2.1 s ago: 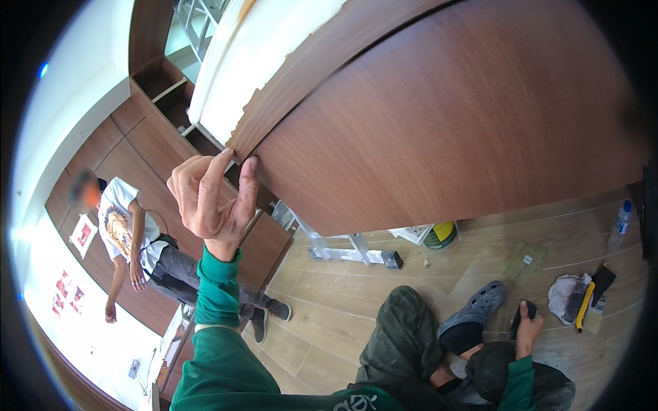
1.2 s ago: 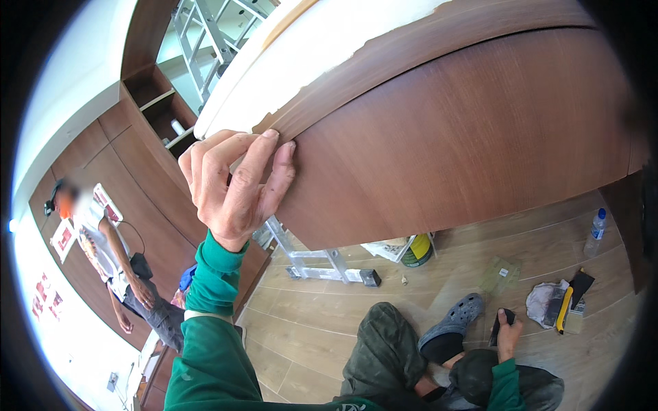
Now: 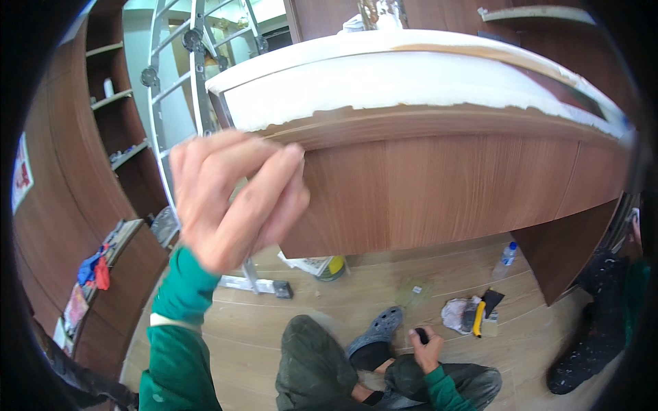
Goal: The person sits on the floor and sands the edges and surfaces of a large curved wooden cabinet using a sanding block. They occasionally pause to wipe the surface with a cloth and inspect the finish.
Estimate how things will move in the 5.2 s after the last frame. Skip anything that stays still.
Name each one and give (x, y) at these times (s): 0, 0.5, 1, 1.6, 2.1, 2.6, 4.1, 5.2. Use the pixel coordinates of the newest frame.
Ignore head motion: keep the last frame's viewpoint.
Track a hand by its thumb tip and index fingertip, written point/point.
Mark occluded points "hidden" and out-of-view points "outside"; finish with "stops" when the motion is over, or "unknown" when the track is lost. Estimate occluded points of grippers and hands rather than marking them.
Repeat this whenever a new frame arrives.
dark folded sandpaper sheet: (422, 336) (471, 253) (407, 186) (438, 187) (431, 166) (427, 174) (467, 202) (328, 175)
left hand: (282, 177)/(293, 156) (383, 320)/(382, 317) (366, 312)/(365, 311) (367, 315)/(364, 314) (367, 318)/(363, 316) (366, 318)/(362, 316) (370, 323)/(364, 319) (369, 323)/(363, 317)
right hand: (410, 332)/(415, 332) (443, 213)/(448, 198) (413, 135)/(374, 123) (421, 149)/(429, 117) (423, 133)/(414, 113) (423, 132)/(407, 121) (453, 158)/(459, 125) (326, 139)/(333, 118)

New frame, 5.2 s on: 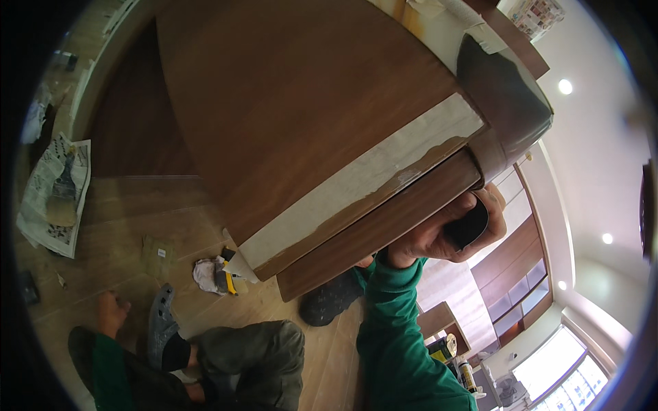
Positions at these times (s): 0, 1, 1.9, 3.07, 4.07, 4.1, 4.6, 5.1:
dark folded sandpaper sheet: (467, 226) (466, 227) (471, 232) (457, 228) (409, 292) (393, 298) (251, 335) (192, 324)
left hand: (127, 305)/(116, 297) (128, 306)/(117, 300) (125, 308)/(113, 296) (124, 308)/(111, 297) (131, 312)/(123, 306) (143, 318)/(135, 312) (232, 343)/(224, 334) (201, 331)/(169, 303)
right hand: (460, 190)/(475, 192) (457, 186)/(471, 191) (445, 183)/(473, 192) (442, 198)/(458, 192) (387, 278)/(394, 270) (369, 285)/(372, 277) (268, 314)/(260, 310) (207, 324)/(202, 325)

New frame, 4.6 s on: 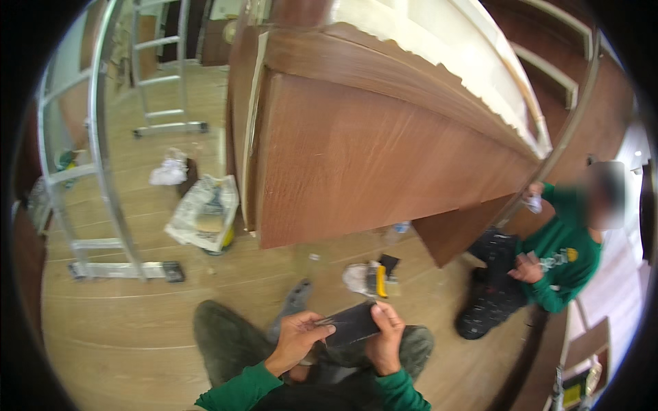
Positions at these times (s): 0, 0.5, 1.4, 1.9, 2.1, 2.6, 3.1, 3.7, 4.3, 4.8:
dark folded sandpaper sheet: (351, 325) (287, 299) outside (435, 31) (428, 26) (403, 24) (486, 73) (459, 44) (328, 74) (284, 76)
left hand: (329, 328)/(327, 320) (281, 300)/(266, 277) (259, 46)/outside (342, 42)/(458, 26) (344, 52)/(443, 11) (329, 44)/(426, 18) (378, 51)/(487, 59) (326, 29)/(457, 31) (302, 75)/(336, 14) (281, 61)/(313, 23)
right hand: (372, 307)/(367, 302) (308, 306)/(305, 306) (301, 308)/(301, 307) (306, 304)/(306, 303) (306, 303)/(307, 303) (305, 305)/(306, 304) (306, 305)/(307, 304) (306, 305)/(306, 303) stops

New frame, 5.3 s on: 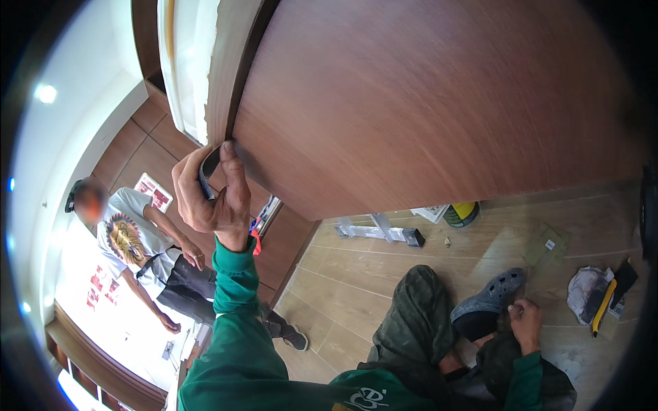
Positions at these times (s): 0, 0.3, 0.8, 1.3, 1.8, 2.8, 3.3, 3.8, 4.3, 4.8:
dark folded sandpaper sheet: (208, 166) (208, 164) (206, 158) (206, 159) (222, 129) (225, 122) (201, 143) (188, 144) (183, 154) (190, 160)
left hand: (226, 144)/(207, 149) (220, 140)/(206, 141) (224, 133)/(206, 135) (220, 143)/(208, 142) (237, 112)/(223, 113) (239, 104)/(227, 103) (232, 129)/(198, 126) (229, 115)/(187, 117) (225, 127)/(181, 126) (222, 145)/(187, 142)

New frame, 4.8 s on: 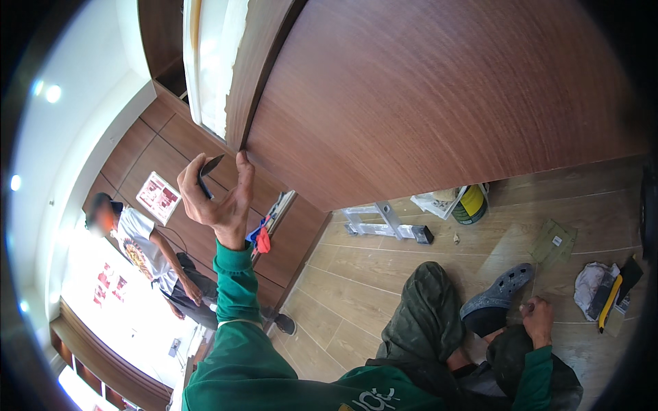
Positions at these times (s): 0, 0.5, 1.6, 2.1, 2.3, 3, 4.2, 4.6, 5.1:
dark folded sandpaper sheet: (206, 171) (204, 171) (228, 170) (249, 169) (249, 170) (229, 184) (209, 191) (208, 185) (209, 185)
left hand: (237, 154)/(202, 153) (238, 153)/(203, 155) (252, 152)/(219, 153) (265, 151)/(232, 148) (263, 150)/(232, 147) (243, 162)/(210, 166) (220, 170)/(211, 171) (214, 165)/(207, 167) (219, 166)/(212, 164)
right hand: (523, 310)/(530, 303) (524, 309)/(530, 303) (524, 311)/(530, 307) (521, 307)/(530, 302) (524, 308)/(532, 305) (530, 316)/(536, 313) stops

